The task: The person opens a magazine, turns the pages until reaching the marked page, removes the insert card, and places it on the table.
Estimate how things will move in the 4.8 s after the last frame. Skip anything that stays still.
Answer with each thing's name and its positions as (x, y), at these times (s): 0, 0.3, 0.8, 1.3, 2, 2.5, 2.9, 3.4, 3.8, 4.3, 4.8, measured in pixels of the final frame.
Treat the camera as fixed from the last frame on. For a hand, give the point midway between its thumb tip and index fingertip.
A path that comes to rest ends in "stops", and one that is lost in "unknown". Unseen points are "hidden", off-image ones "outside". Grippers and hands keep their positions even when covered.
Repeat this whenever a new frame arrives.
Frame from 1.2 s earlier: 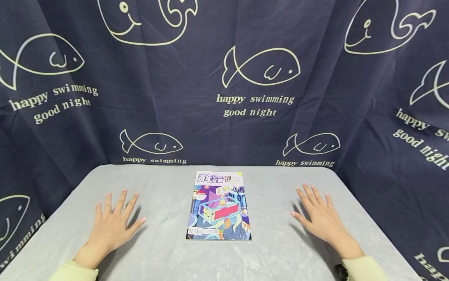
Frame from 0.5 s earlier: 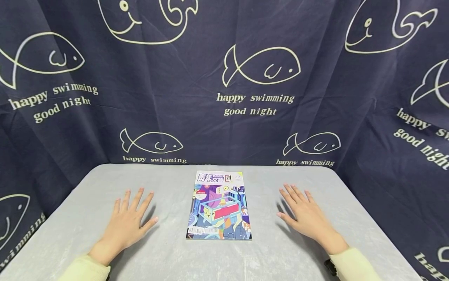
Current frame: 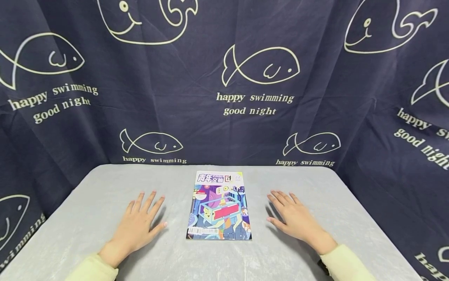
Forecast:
left hand: (168, 211) (174, 213) (183, 215) (192, 221) (202, 228) (205, 230) stops
right hand: (273, 207) (267, 211) (258, 218) (250, 226) (248, 233) (248, 233) (250, 234) (250, 232) (251, 229) (249, 224) (247, 218)

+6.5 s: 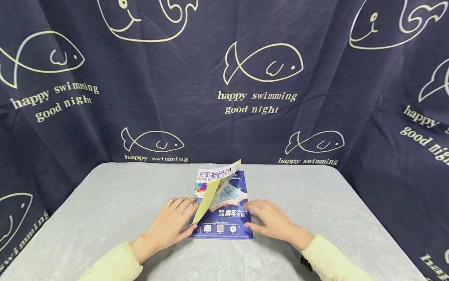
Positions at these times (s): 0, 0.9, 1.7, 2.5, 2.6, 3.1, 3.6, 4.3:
colorful magazine: (221, 203) (218, 203) (214, 202) (207, 201) (206, 201) (202, 202) (199, 201) (195, 201)
left hand: (201, 215) (191, 209) (191, 212) (192, 216) (192, 216) (191, 217) (189, 219) (189, 223)
right hand: (248, 218) (246, 227) (247, 230) (249, 233) (249, 233) (250, 233) (251, 231) (251, 226)

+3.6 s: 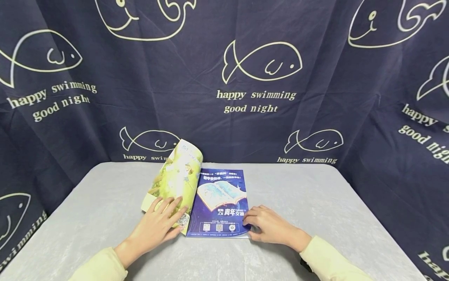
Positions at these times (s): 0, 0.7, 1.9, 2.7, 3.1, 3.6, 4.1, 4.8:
left hand: (189, 218) (188, 222) (194, 226) (198, 228) (198, 227) (196, 224) (194, 221) (193, 214)
right hand: (250, 230) (250, 224) (246, 216) (243, 210) (243, 208) (245, 202) (245, 207) (243, 221)

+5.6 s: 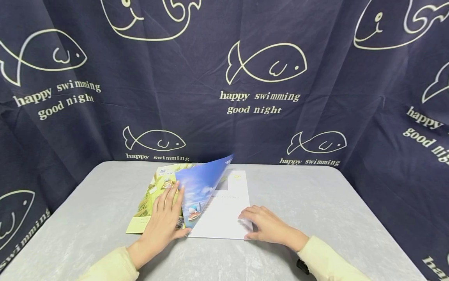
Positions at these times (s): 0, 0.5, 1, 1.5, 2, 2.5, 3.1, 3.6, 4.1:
left hand: (191, 212) (195, 216) (197, 219) (195, 219) (194, 221) (196, 223) stops

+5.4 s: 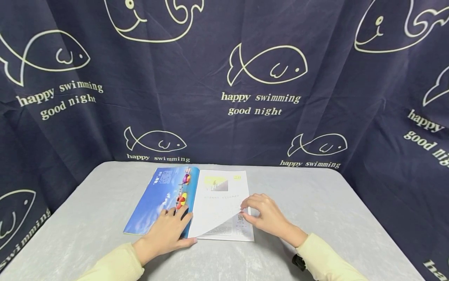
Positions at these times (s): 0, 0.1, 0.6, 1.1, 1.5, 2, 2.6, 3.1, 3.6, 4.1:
left hand: (198, 228) (198, 227) (198, 226) (197, 224) (198, 221) (198, 216) (199, 217) (199, 220) stops
right hand: (245, 213) (245, 212) (246, 212) (249, 204) (248, 209) (246, 220) (247, 230) (246, 233) stops

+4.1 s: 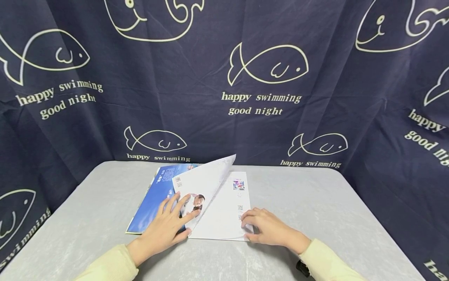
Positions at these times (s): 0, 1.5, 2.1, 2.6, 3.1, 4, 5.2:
right hand: (249, 234) (252, 231) (251, 228) (250, 225) (248, 223) (246, 216) (247, 215)

